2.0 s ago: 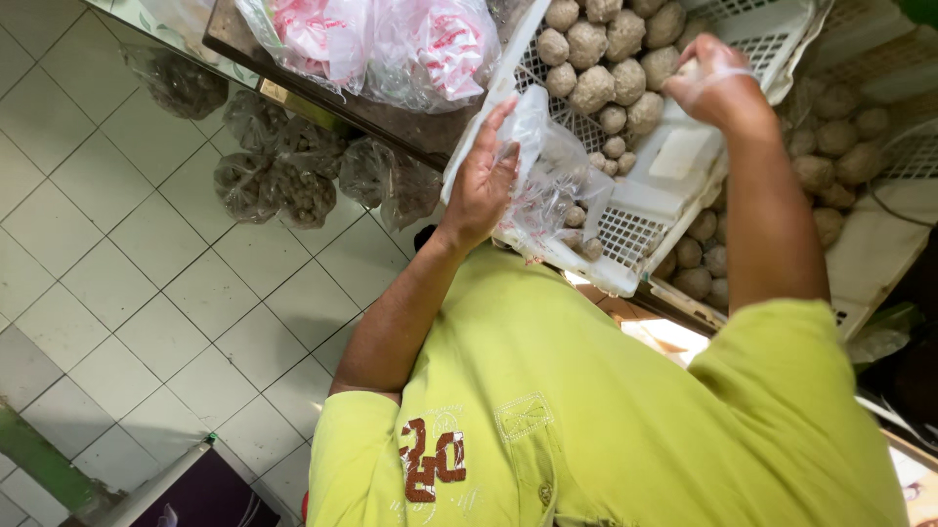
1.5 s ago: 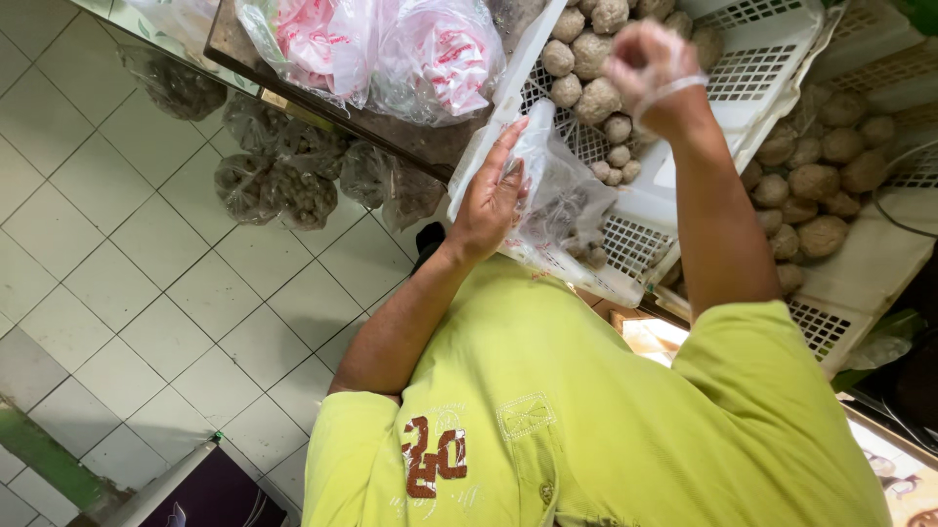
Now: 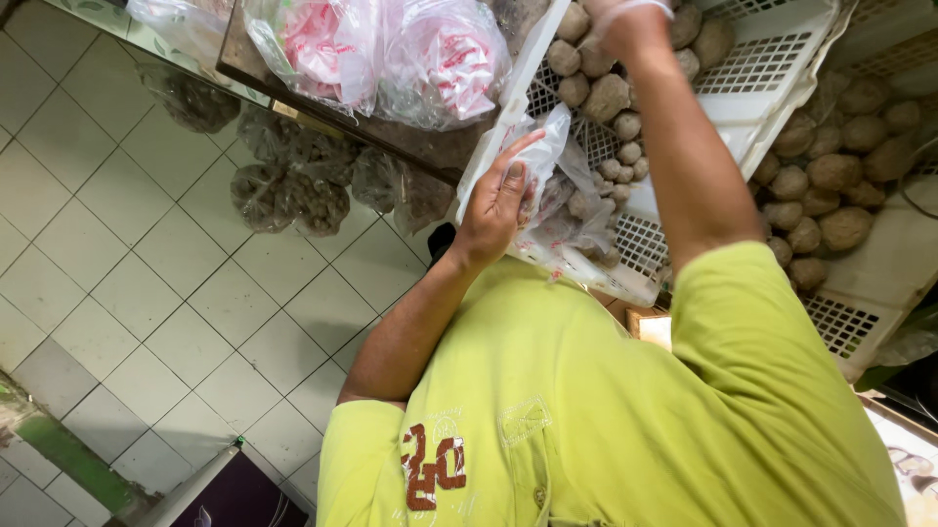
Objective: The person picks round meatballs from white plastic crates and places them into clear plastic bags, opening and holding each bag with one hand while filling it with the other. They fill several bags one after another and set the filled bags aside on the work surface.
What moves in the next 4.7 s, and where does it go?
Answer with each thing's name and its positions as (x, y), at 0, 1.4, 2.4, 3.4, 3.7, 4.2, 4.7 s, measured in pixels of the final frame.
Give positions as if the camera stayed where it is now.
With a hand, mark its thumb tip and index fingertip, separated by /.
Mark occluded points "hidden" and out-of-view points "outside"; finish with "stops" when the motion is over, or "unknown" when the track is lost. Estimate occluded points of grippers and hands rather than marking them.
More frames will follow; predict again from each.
round meatball: hidden hidden hidden (570, 201) (585, 188) hidden hidden
left hand: (522, 166)/(541, 137) (518, 180)/(546, 182) (505, 177)/(536, 167) (515, 176)/(547, 166) (513, 175)/(543, 166) stops
right hand: (585, 5)/(585, 7) (564, 104)/(561, 92) (610, 170)/(615, 157) (581, 223)/(579, 183) (630, 137)/(643, 113) (610, 135)/(614, 115) (587, 134)/(586, 127)

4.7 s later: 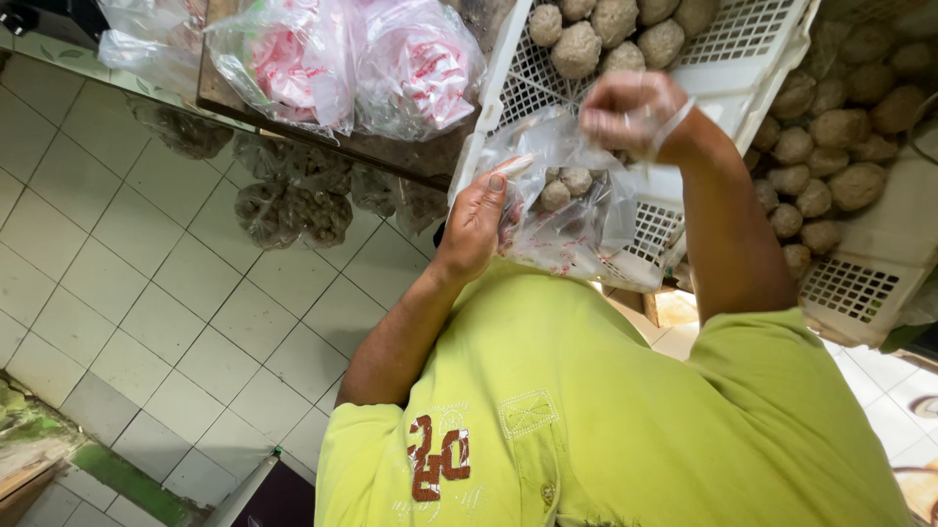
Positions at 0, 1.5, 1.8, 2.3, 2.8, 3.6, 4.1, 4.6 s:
right hand: (576, 121)/(575, 113) (552, 31)/(563, 4) (562, 49)/(574, 25) (567, 185)/(556, 173) unknown

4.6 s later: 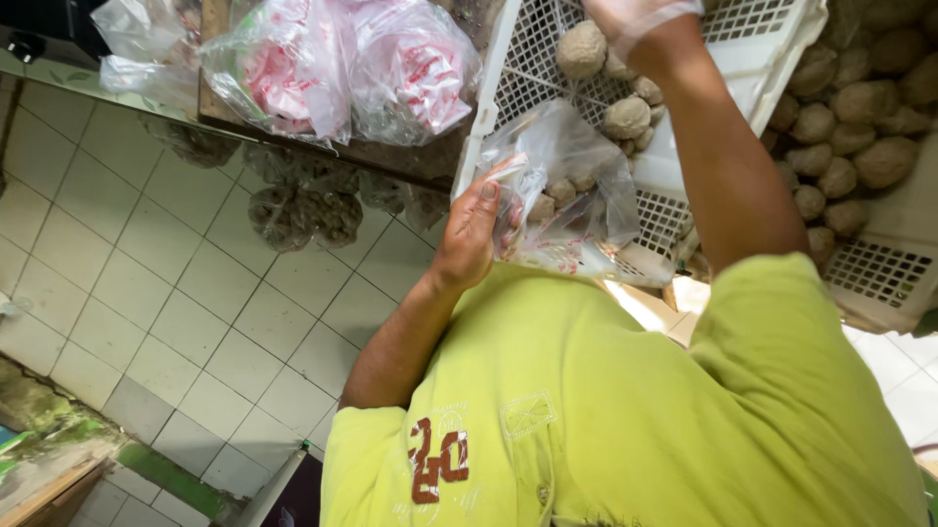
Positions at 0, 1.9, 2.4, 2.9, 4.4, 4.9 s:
clear plastic bag with red print: (561, 190) hidden (510, 175) (561, 164) (581, 104) (559, 153)

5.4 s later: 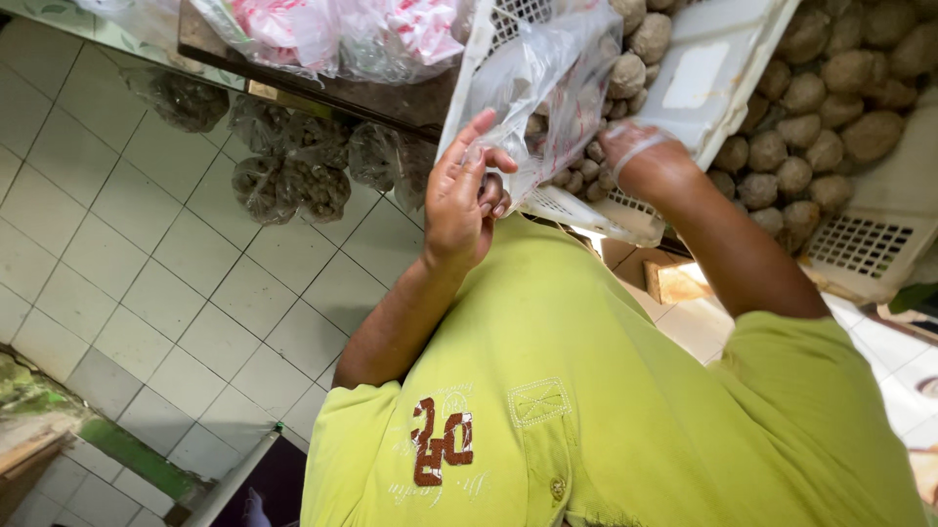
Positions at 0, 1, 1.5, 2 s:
clear plastic bag with red print: (545, 100) (533, 94) (523, 97) (579, 102)
left hand: (478, 155)/(485, 120) (454, 111)/(476, 118) (458, 132)/(489, 108) (466, 131)/(498, 102)
right hand: (611, 160)/(614, 153) (612, 166)/(607, 162) (552, 155)/(542, 155) (642, 122)/(649, 102)

